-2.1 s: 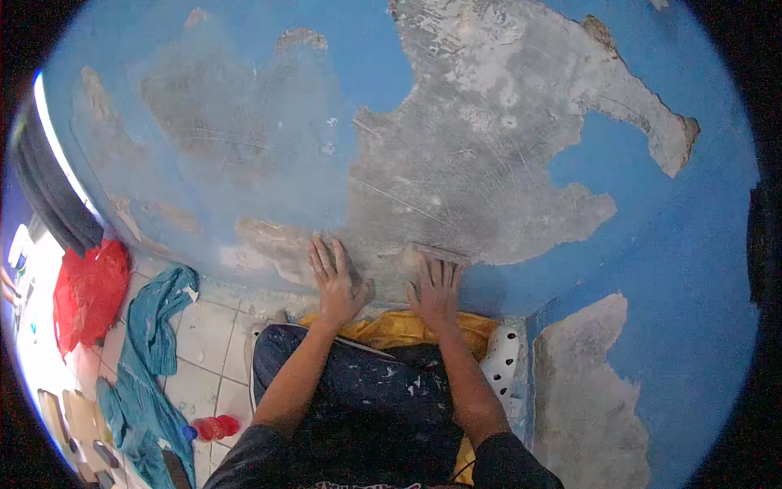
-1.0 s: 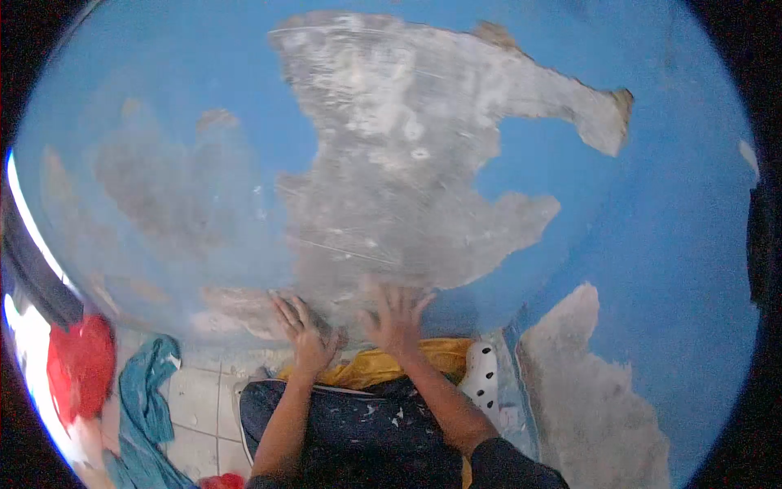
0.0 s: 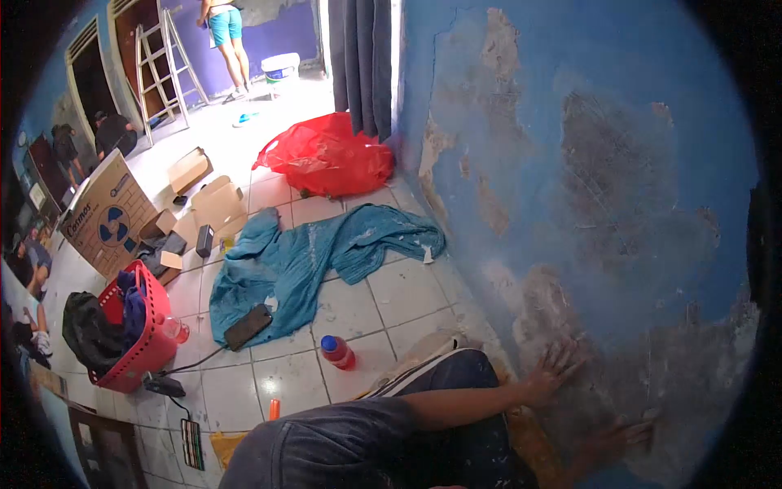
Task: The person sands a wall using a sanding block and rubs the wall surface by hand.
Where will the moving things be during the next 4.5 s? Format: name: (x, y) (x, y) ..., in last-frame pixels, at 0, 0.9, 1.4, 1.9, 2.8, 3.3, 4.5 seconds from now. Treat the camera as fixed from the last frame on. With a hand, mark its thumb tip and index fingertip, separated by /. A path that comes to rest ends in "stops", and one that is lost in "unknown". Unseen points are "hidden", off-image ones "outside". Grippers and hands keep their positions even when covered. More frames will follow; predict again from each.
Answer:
folded grey sandpaper sanding block: (648, 430) (624, 437) (599, 425) (601, 430) (600, 428) (609, 425) (597, 421)
left hand: (556, 397)/(581, 356) (566, 394)/(582, 356) (572, 395)/(584, 357) (561, 393)/(580, 358) (561, 395)/(577, 357) (557, 402)/(576, 357) (568, 402)/(579, 357)
right hand: (623, 417)/(650, 423) (589, 420)/(621, 422) (570, 415)/(598, 414) (585, 416)/(612, 420) (569, 418)/(598, 418) (588, 416)/(617, 420) (571, 415)/(592, 418)

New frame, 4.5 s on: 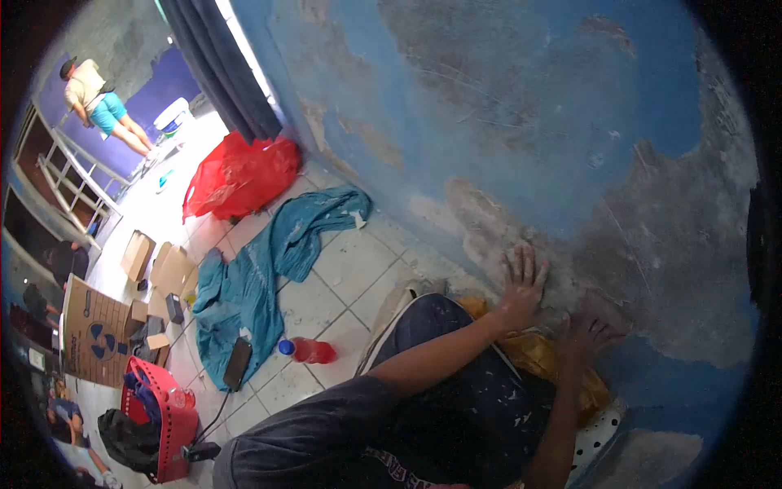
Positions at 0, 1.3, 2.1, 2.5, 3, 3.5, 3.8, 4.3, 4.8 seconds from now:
folded grey sandpaper sanding block: (602, 314) (614, 311) (616, 298) (603, 318) (609, 312) (623, 309) (635, 304) (619, 308) (618, 307)
left hand: (558, 307)/(544, 255) (545, 314)/(533, 260) (550, 307)/(538, 255) (546, 310)/(534, 258) stops
right hand: (569, 319)/(595, 312) (582, 311)/(607, 307) (582, 316)/(605, 307) (573, 320)/(596, 316) (582, 319)/(600, 310) (584, 319)/(615, 310) (599, 315)/(635, 316) (588, 319)/(619, 313) (585, 319)/(621, 313)

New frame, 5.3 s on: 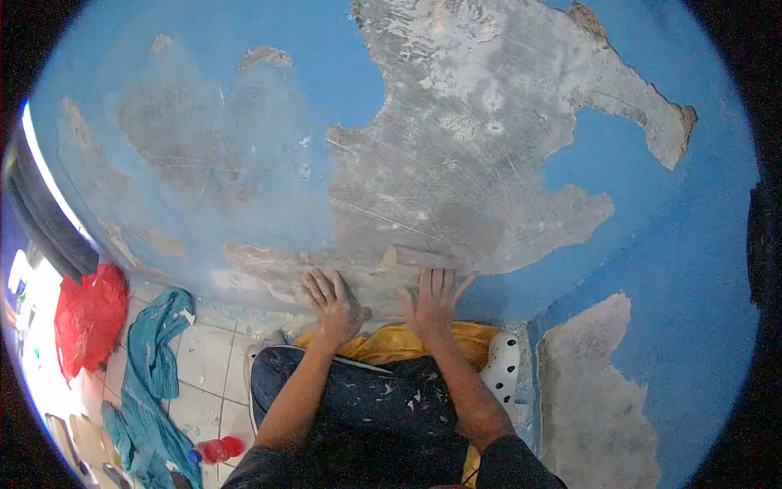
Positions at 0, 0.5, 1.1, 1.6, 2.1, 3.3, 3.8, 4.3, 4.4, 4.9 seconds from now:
folded grey sandpaper sanding block: (420, 260) (417, 256) (418, 269) (412, 267) (404, 277) (391, 283) (391, 274) stops
right hand: (401, 293)/(427, 268) (396, 291)/(422, 267) (398, 295)/(418, 277) (396, 300)/(419, 278) (379, 306)/(390, 289) (380, 307)/(392, 285) (381, 308)/(392, 279) (389, 300)/(397, 272) (390, 301)/(395, 273) (384, 302)/(389, 277)

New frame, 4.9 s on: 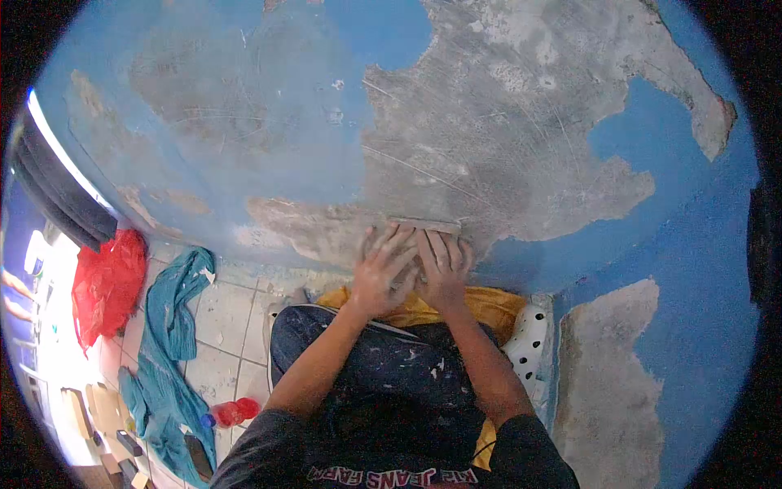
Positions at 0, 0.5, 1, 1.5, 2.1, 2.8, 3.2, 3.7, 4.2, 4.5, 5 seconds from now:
folded grey sandpaper sanding block: (424, 229) (422, 231) (423, 232) (424, 231) (425, 231) (424, 232) (424, 232) (424, 233) (449, 235) (456, 231) (426, 260)
left hand: (412, 276)/(417, 243) (356, 246)/(341, 222) (353, 252)/(345, 218) (342, 254)/(344, 217) (341, 270)/(357, 221) (335, 294)/(368, 234) (336, 288)/(374, 236) (359, 232)/(379, 252) (331, 226)/(363, 251) (329, 225)/(358, 251) (409, 266)/(412, 262)
right hand: (414, 263)/(421, 235) (417, 261)/(422, 237) (416, 261)/(422, 237) (416, 261)/(422, 238) (417, 262)/(422, 237) (415, 262)/(422, 238) (415, 262)/(421, 238) (416, 258)/(418, 235) (446, 249)/(455, 231) (455, 246)/(473, 228) (427, 268)/(437, 257)

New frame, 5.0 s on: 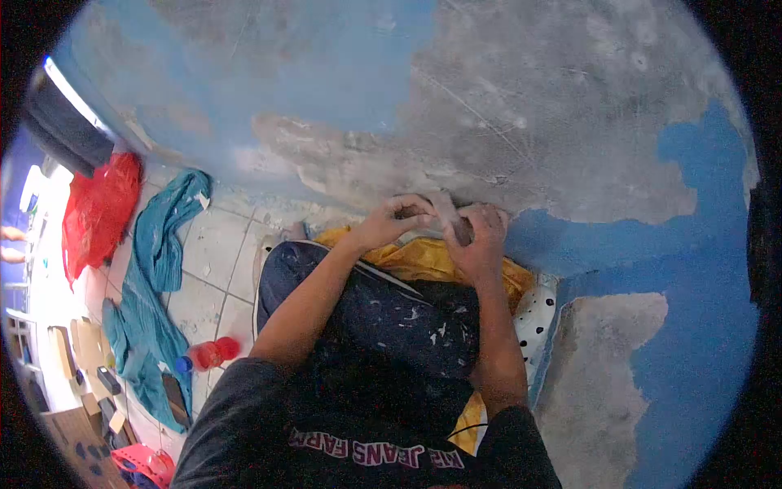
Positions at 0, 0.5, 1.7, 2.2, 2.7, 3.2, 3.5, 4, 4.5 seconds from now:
folded grey sandpaper sanding block: (448, 214) (432, 224) (438, 236) stops
left hand: (429, 216)/(431, 213) (409, 213)/(409, 205) (396, 205)/(396, 200) (398, 206)/(392, 196) (396, 205)/(388, 202) stops
right hand: (449, 223)/(462, 213) (432, 235)/(437, 219) (443, 241)/(440, 244) (442, 256)/(438, 239) (444, 238)/(440, 244) (436, 239)/(444, 236) (444, 231)/(443, 238) (437, 235)/(444, 232) (438, 233)/(437, 241)

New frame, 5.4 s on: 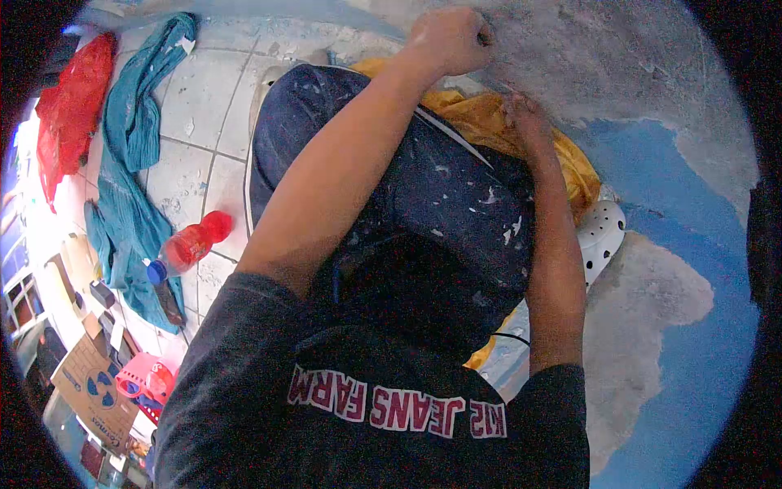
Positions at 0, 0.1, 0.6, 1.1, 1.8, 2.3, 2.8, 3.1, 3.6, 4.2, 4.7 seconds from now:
folded grey sandpaper sanding block: (511, 90) (512, 92) (513, 94) (512, 91) (509, 90) (512, 90) (511, 89) (508, 86) (505, 86) (515, 91) (529, 102)
right hand: (507, 109)/(505, 103) (514, 110)/(512, 95) (513, 99)/(514, 100) (511, 95)/(512, 99) (499, 91)/(509, 97) (502, 92)/(518, 95) (507, 92)/(513, 92) (502, 87)/(510, 90) (492, 93)/(501, 98) (506, 93)/(518, 94) (524, 105)/(535, 107)

